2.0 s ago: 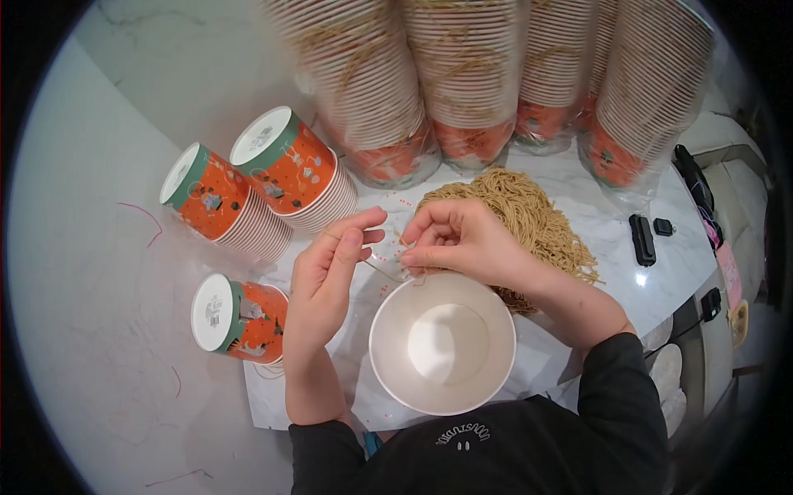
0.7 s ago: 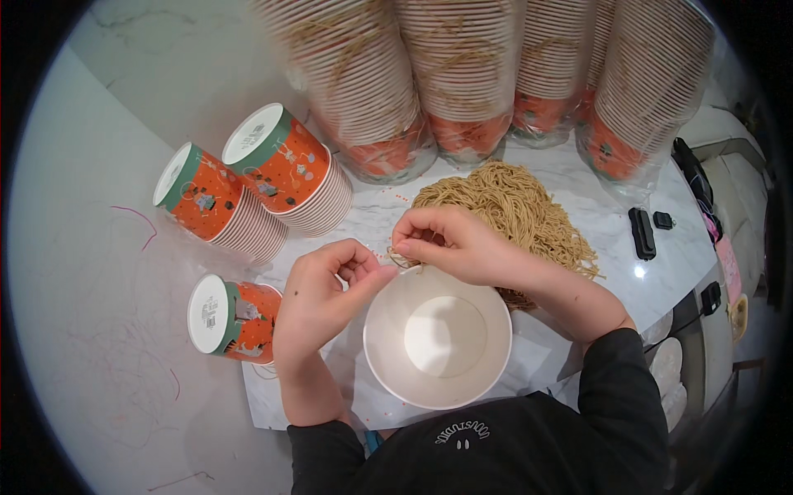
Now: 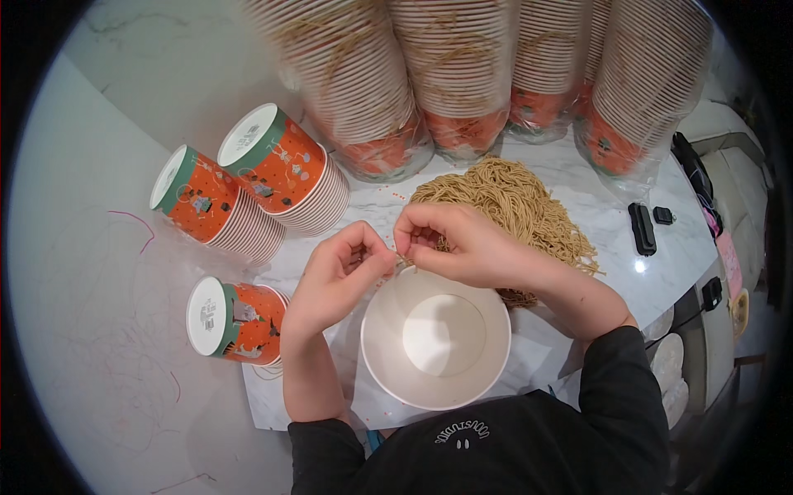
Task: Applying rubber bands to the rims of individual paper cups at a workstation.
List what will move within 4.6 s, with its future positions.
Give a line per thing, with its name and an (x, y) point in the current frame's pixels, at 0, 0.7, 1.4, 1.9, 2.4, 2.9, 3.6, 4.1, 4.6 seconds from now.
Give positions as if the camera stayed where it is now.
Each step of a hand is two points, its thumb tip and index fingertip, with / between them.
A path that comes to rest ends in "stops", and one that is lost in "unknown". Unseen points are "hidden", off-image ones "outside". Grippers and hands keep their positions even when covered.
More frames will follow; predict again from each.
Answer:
orange Halloween paper bucket: (435, 337) (435, 337) (435, 337) (432, 335) (431, 334) (428, 336) (428, 336) (418, 329) (413, 329)
piece of tan twine: (400, 260) (385, 263) (393, 248) (385, 254) (383, 262) (394, 261) (398, 253) (397, 238) (393, 240)
left hand: (391, 259)/(386, 262) (375, 234)/(386, 250) (373, 272)/(372, 260) (376, 269)/(371, 259) (391, 267)/(394, 251) (389, 253)/(389, 252) (387, 245)/(387, 238) (388, 230)/(387, 219) (381, 232)/(384, 223)
right hand: (414, 255)/(410, 248) (402, 267)/(404, 254) (409, 247)/(403, 240) (406, 250)/(398, 243) (411, 271)/(409, 266) (395, 281)/(405, 258) (410, 260)/(409, 245) (402, 230)/(401, 220) (394, 236)/(400, 232)

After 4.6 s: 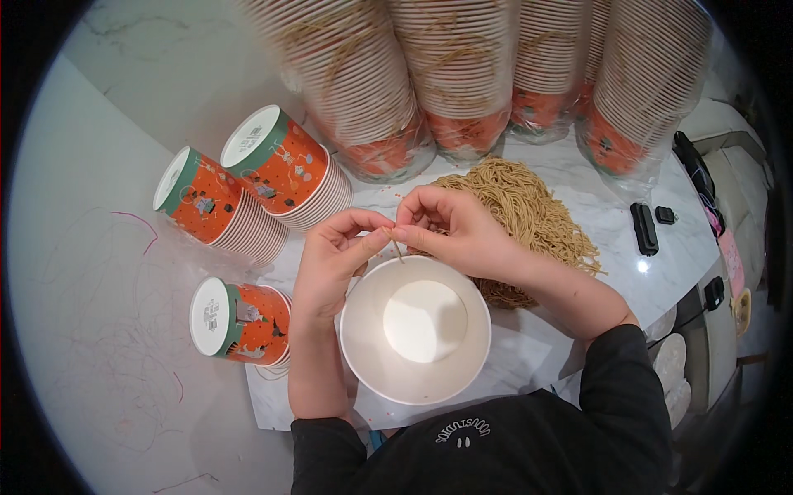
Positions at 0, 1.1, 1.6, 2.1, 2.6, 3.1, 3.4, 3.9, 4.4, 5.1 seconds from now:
orange Halloween paper bucket: (415, 329) (413, 324) (412, 327) (413, 327) (414, 327) (416, 341) (418, 329) (421, 332) (421, 332) (416, 305)
piece of tan twine: (395, 240) (392, 241) (389, 245) (386, 254) (386, 253) (360, 277) (360, 264) (363, 246) (394, 304) (612, 226)
left hand: (383, 233)/(386, 223) (382, 235)/(379, 224) (386, 251)/(380, 243) (373, 251)/(368, 252) (367, 255)/(358, 255) (322, 283)/(300, 264) (317, 287)/(297, 264) (306, 305)/(311, 294) (378, 308)/(382, 307) (400, 382)/(422, 365)
right hand: (396, 236)/(402, 232) (398, 246)/(399, 244) (396, 255)/(398, 250) (402, 252)/(409, 242) (411, 258)/(415, 247) (402, 273)/(398, 262) (404, 281)/(379, 225) (444, 171)/(444, 168) (401, 322)/(394, 301) (755, 281)/(765, 247)

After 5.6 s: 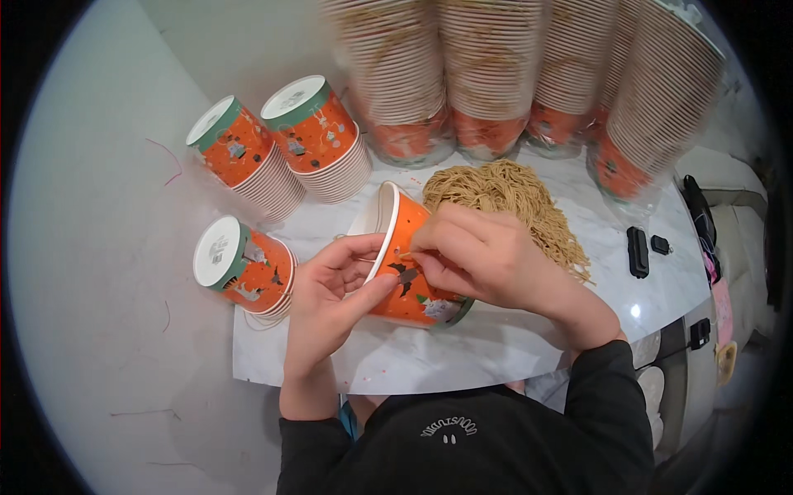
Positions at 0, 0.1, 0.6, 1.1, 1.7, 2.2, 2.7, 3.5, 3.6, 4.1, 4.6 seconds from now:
orange Halloween paper bucket: (415, 260) (410, 261) (401, 258) (374, 256) (395, 274) (428, 295) (428, 296) (409, 295) (415, 295) (414, 294) (402, 293)
piece of tan twine: (399, 257) (395, 257) (349, 239) (337, 234) (412, 237) (390, 324) (386, 299) (366, 294) (374, 289) (378, 278) (370, 285)
left hand: (389, 277)/(386, 237) (388, 279)/(385, 237) (381, 270)/(384, 239) (383, 264)/(390, 254) (402, 234)/(394, 228) (395, 213)/(389, 193) (384, 199)/(388, 206) (388, 219)/(384, 209) (396, 218)/(389, 209) (406, 226)/(407, 205) (391, 218)/(395, 211)
right hand: (427, 263)/(425, 248) (424, 262)/(423, 248) (416, 259)/(412, 250) (420, 268)/(417, 256) (425, 245)/(414, 222) (419, 228)/(412, 217) (421, 234)/(414, 226) (414, 217)/(415, 214) (414, 218)/(416, 213) (414, 216)/(413, 208) (418, 232)/(419, 220)

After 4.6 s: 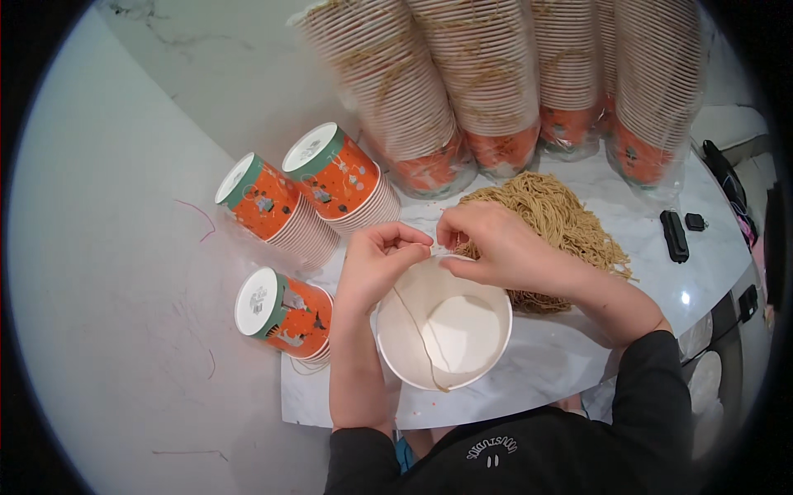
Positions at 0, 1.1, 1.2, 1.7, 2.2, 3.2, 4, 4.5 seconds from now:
piece of tan twine: (411, 318) (403, 332) (409, 326) (409, 322) (419, 318) (419, 323) stops
left hand: (424, 250)/(428, 242) (417, 259)/(419, 252) (418, 253)/(420, 246) (421, 247)/(420, 244) (427, 240)/(424, 241) (425, 226)/(424, 216) (424, 231)/(419, 223) (426, 241)/(423, 237)
right hand: (452, 259)/(452, 248) (435, 264)/(435, 255) (436, 264)/(437, 253) (431, 260)/(438, 254) (441, 255)/(443, 247) (437, 222)/(436, 224) (436, 230)/(434, 235) (434, 233)/(430, 238)

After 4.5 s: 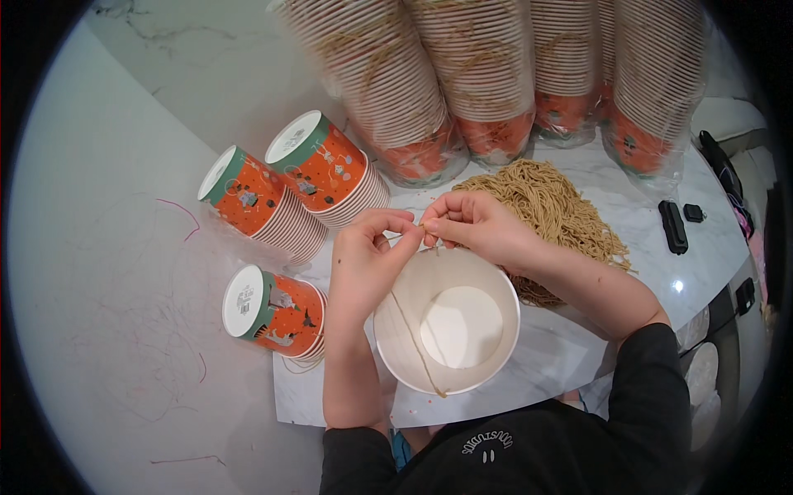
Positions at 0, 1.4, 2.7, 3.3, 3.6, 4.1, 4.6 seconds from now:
orange Halloween paper bucket: (446, 321) (425, 338) (272, 290) (259, 294) stops
orange Halloween paper bucket: (316, 160) (316, 160) (315, 160) (251, 98) (332, 286) (381, 324) (331, 259)
orange Halloween paper bucket: hidden hidden hidden (269, 200) (269, 200) (298, 176) (195, 135)
piece of tan twine: (406, 321) (387, 360) (326, 338) hidden hidden hidden hidden
left hand: (417, 234)/(413, 230) (351, 303)/(311, 296) (303, 318)/(233, 316) (298, 318)/(237, 321) (343, 332)/(322, 305) (415, 386)/(408, 346) (338, 294)/(326, 273)
right hand: (425, 225)/(421, 231) (444, 281)/(452, 272) (313, 181)/(331, 113) (262, 143)/(313, 37) (378, 229)/(388, 193) (305, 168)/(322, 130) (252, 90)/(297, 49)

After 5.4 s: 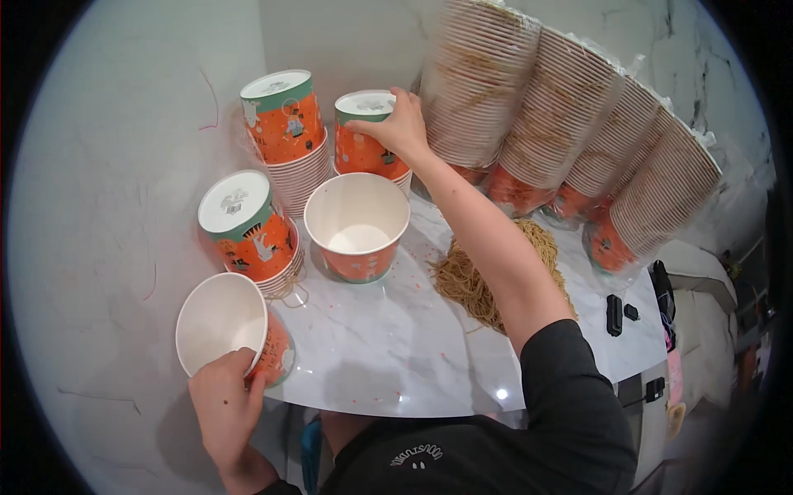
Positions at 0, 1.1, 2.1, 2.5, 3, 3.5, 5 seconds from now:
orange Halloween paper bucket: (233, 329) (234, 309) stops
orange Halloween paper bucket: (372, 134) (540, 257) (585, 248) (591, 241) stops
orange Halloween paper bucket: hidden (414, 245) (356, 313) (327, 282) (394, 280) (399, 279) (494, 258)
piece of tan twine: hidden hidden hidden hidden (471, 329) (514, 320) (479, 286)
left hand: (263, 380)/(248, 372) (430, 306)/(362, 210) (332, 346)/(378, 336) (330, 329)/(374, 321) (422, 408)/(445, 381) (406, 323)/(421, 294) (480, 282)/(486, 227)
right hand: (348, 126)/(395, 89) (605, 286)/(570, 254) (593, 282)/(566, 272) (599, 287)/(600, 288) (481, 337)/(477, 326) (494, 391)/(494, 388) (495, 286)/(495, 275)

